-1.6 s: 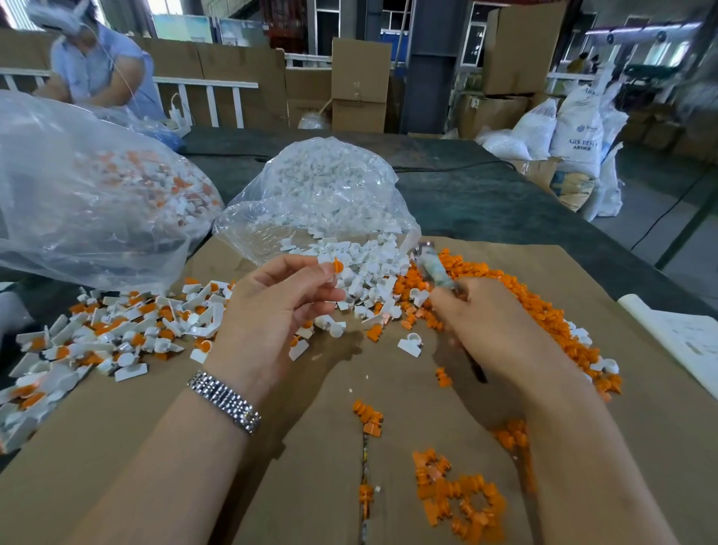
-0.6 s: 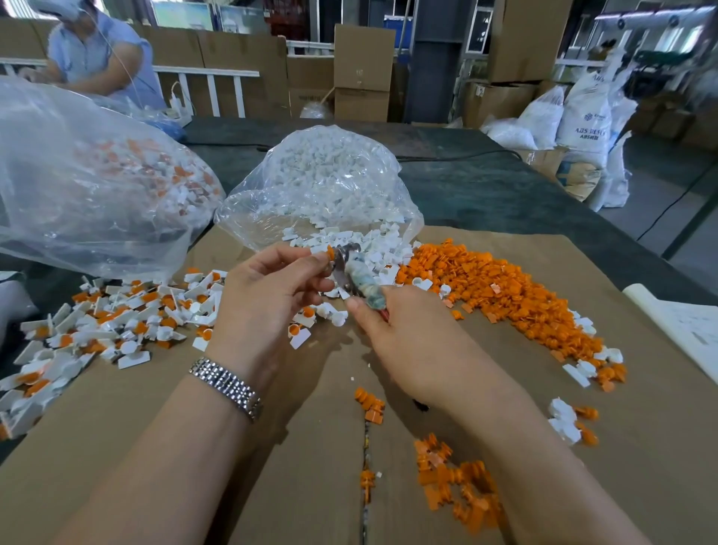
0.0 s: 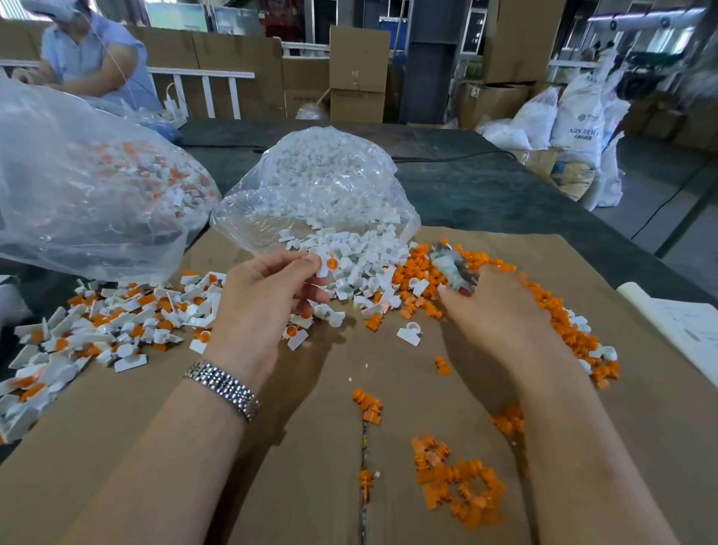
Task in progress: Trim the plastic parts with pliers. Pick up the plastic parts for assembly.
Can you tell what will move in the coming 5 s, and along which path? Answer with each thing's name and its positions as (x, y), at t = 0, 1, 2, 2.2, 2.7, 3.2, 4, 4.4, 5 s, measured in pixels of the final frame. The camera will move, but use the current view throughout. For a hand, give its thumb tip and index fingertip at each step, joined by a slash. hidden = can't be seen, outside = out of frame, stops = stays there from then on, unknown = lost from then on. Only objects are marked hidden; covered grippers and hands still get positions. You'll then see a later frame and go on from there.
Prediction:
pliers with red and black handles: (461, 281) (529, 335) stops
white and orange plastic assembly: (326, 264) (352, 309) hidden hidden hidden hidden hidden hidden hidden
small white plastic part: (409, 334) (409, 334) (409, 334) (409, 334) (418, 361) (377, 316) (371, 285) (366, 279) (358, 289)
small orange plastic part: hidden hidden hidden hidden hidden (400, 275) (380, 281) (374, 283) (368, 285)
left hand: (316, 258)/(327, 263) (352, 295)/(354, 311) (332, 283)/(340, 282) (408, 322)/(421, 302) (414, 340)/(420, 344) (375, 305)/(382, 305) (372, 301)/(371, 289) (367, 295)/(377, 274) (360, 297)/(367, 283)
right hand: (442, 285)/(467, 287) (355, 313)/(358, 310) (404, 304)/(409, 300) (417, 285)/(418, 276) (418, 271)/(416, 269) (400, 270)/(401, 268) (383, 274)/(385, 279) (382, 275)/(383, 284) (368, 282)/(374, 287)

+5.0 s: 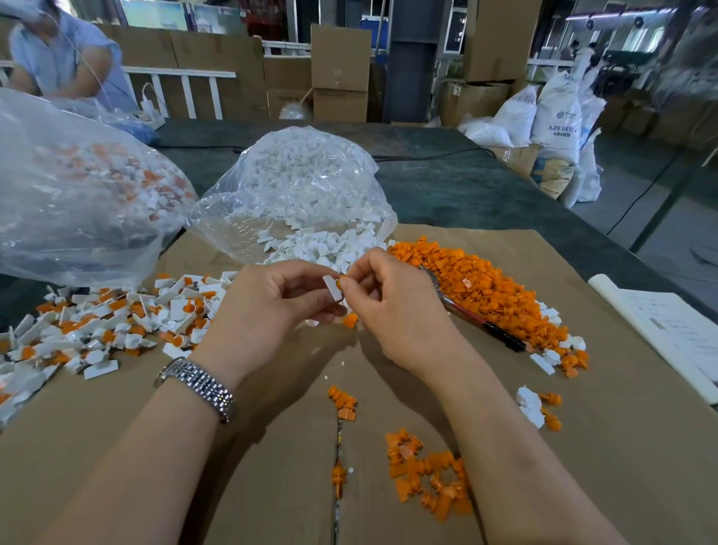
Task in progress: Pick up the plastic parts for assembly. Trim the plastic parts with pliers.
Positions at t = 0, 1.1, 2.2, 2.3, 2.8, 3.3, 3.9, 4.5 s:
pliers with red and black handles: (464, 312) (429, 310) (358, 310) (356, 310) (345, 309) (345, 313) (410, 315) (476, 328)
small white plastic part: (332, 288) (327, 271) (311, 266) (310, 266) (305, 264) (309, 266) (329, 274) (334, 282)
small orange plastic part: (341, 283) (338, 269) (317, 263) (316, 263) (311, 260) (315, 263) (337, 271) (341, 279)
left hand: (333, 295)/(340, 282) (324, 286)/(342, 264) (309, 263)/(308, 278) (308, 263)/(307, 280) (303, 262)/(306, 280) (301, 262)/(307, 282) (319, 267)/(327, 284) (330, 276)/(330, 295)
right hand: (342, 281)/(347, 286) (410, 309)/(454, 291) (340, 304)/(351, 342) (334, 303)/(348, 338) (319, 297)/(342, 334) (324, 285)/(342, 333) (391, 312)/(424, 296) (342, 282)/(342, 281)

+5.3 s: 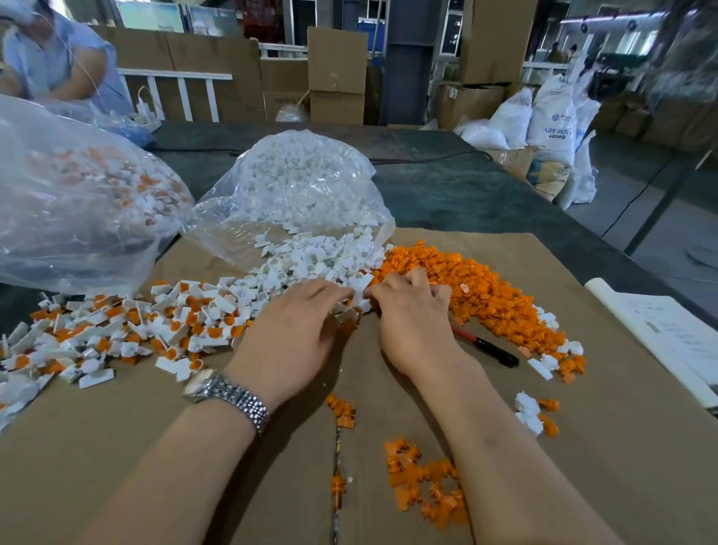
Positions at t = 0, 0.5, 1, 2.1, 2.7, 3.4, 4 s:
pliers with red and black handles: (461, 333) (461, 333) (461, 333) (461, 333) (461, 333) (461, 333) (427, 350)
small white plastic part: hidden hidden (339, 304) (327, 297) (334, 274) (327, 286) (316, 276)
small orange plastic part: hidden (372, 284) (344, 294) (344, 281) (346, 274) (338, 279) (329, 270)
left hand: (329, 319)/(352, 285) (329, 310)/(326, 318) (333, 310)/(322, 310) (325, 294)/(315, 297) (329, 294)/(340, 270) (329, 295)/(333, 273) (321, 281)/(325, 260)
right hand: (388, 305)/(367, 290) (364, 289)/(372, 282) (353, 303)/(338, 290) (349, 279)/(349, 280) (350, 273)/(350, 279) (337, 285)/(345, 287) (397, 309)/(430, 310)

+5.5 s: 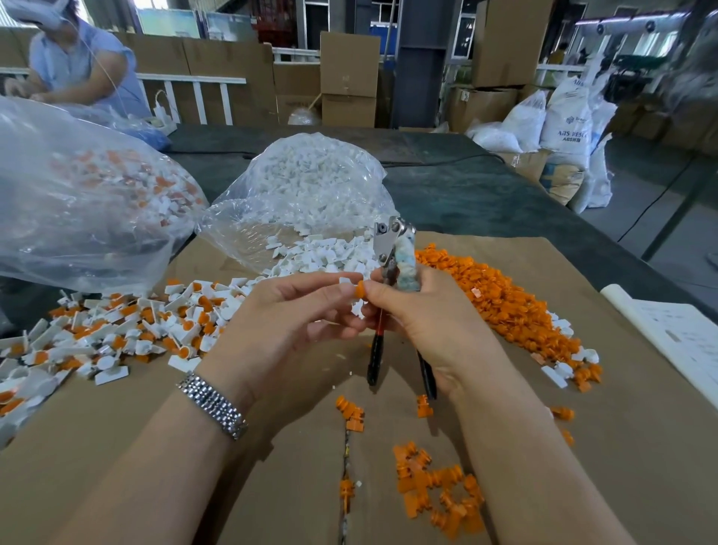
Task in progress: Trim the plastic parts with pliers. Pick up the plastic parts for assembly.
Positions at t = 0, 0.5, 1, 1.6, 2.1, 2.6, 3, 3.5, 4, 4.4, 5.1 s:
pliers with red and black handles: (399, 292) (382, 319) (359, 312) (344, 304) (438, 296) (501, 344) stops
small white plastic part: (347, 284) (316, 270) (312, 269) (309, 278) hidden hidden hidden hidden hidden hidden hidden
small orange plastic part: (360, 290) (327, 271) (323, 271) (317, 277) hidden hidden hidden hidden hidden hidden hidden
small white plastic part: hidden hidden hidden hidden hidden hidden (336, 309) (337, 282) (340, 286) (334, 277) (330, 277)
small orange plastic part: hidden hidden hidden hidden hidden hidden (378, 305) (374, 269) (352, 275) (344, 268) (340, 276)
left hand: (350, 290)/(362, 282) (321, 277)/(329, 262) (317, 275)/(312, 271) (307, 279)/(308, 277) (227, 272)/(226, 257) (334, 320)/(325, 323) (334, 315)/(347, 296) (333, 292)/(346, 274) (335, 292)/(344, 267) (331, 282)/(337, 257) (333, 281)/(331, 281)
right hand: (365, 285)/(371, 282) (363, 271)/(361, 324) (329, 287)/(358, 338) (318, 285)/(356, 343) (414, 283)/(444, 298) (369, 313)/(394, 306) (379, 312)/(375, 309) (378, 269)/(376, 264) (358, 275)/(356, 274) (342, 273)/(348, 278) (353, 278)/(346, 273)

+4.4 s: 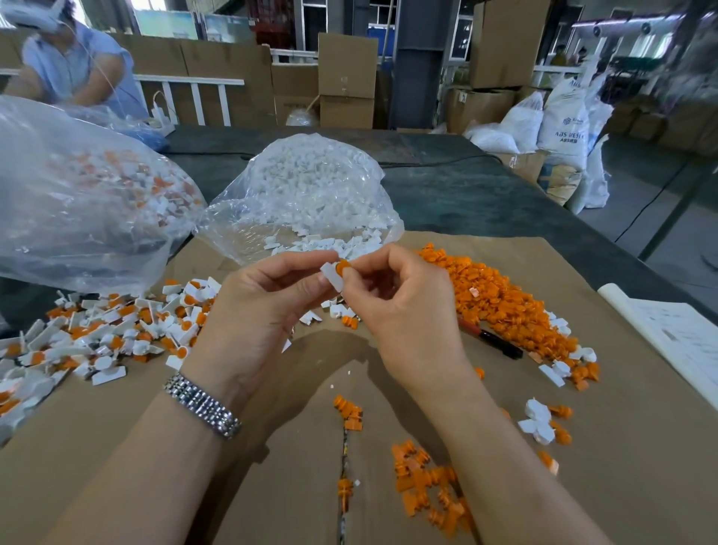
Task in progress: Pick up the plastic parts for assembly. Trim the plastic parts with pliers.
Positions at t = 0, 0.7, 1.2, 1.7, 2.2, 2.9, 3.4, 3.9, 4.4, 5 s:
pliers with red and black handles: (471, 329) (471, 329) (471, 329) (471, 329) (471, 329) (423, 302) (369, 315) (356, 321) (375, 324) (412, 311)
small white plastic part: (332, 276) (328, 276) (330, 282) (328, 278) (327, 279) (310, 274) (317, 273) (312, 284) (294, 270) hidden
small orange plastic part: (342, 267) (338, 275) (340, 279) (339, 278) (338, 279) (318, 269) (324, 269) (319, 281) (303, 271) hidden
left hand: (329, 281)/(335, 256) (331, 280)/(329, 281) (333, 283)/(331, 282) (332, 285)/(323, 288) (330, 288)/(323, 289) (312, 273)/(309, 269) (318, 272)/(318, 271) (317, 287)/(310, 292) (297, 270)/(293, 276) (312, 311)/(321, 301)
right hand: (340, 272)/(346, 277) (351, 277)/(344, 272) (340, 293)/(334, 267) (338, 294)/(333, 271) (338, 292)/(333, 271) (409, 305)/(430, 320) (346, 307)/(358, 335) (322, 308)/(353, 351) (362, 270)/(354, 325) (385, 309)/(422, 285)

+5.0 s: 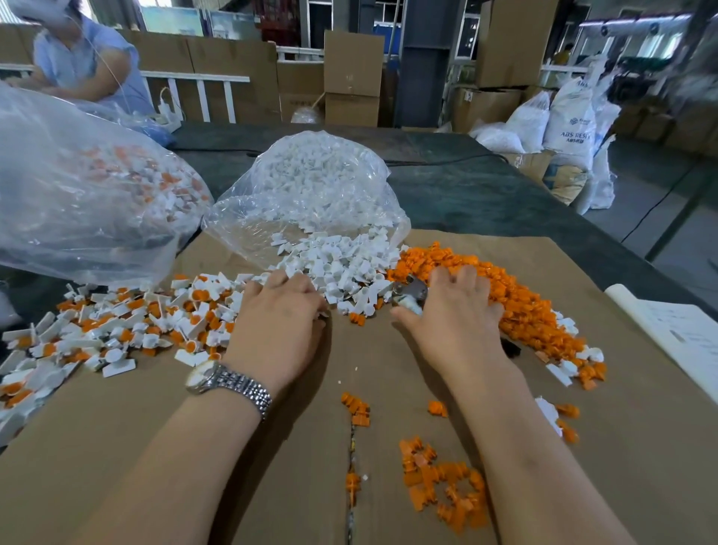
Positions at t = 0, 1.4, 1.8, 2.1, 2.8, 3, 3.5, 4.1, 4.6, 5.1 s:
pliers with red and black handles: (420, 308) (499, 343) (499, 343) (499, 343) (499, 343) (499, 343) (499, 343) (499, 343) (435, 327) (408, 295)
small white plastic part: hidden (339, 279) (353, 294) (337, 269) (339, 272) (338, 270) (339, 271) (333, 272) (328, 276) (315, 264)
small orange plastic part: hidden (354, 279) (360, 288) (350, 268) (352, 270) (350, 276) (350, 278) (345, 277) (338, 275) (324, 261)
left hand: (320, 307)/(328, 297) (337, 291)/(344, 274) (353, 297)/(359, 277) (334, 282)/(347, 263) (333, 277)/(347, 265) (336, 275)/(340, 275) (342, 281)/(343, 276) (340, 283)/(339, 281) (335, 277)/(331, 272) (322, 262)/(316, 257)
right hand: (392, 307)/(429, 283) (364, 278)/(365, 272) (366, 289)/(365, 283) (365, 278)/(363, 248) (355, 281)/(355, 258) (349, 287)/(349, 266) (352, 286)/(349, 265) (348, 288)/(341, 264) (415, 318)/(449, 313) (385, 292)/(395, 322)

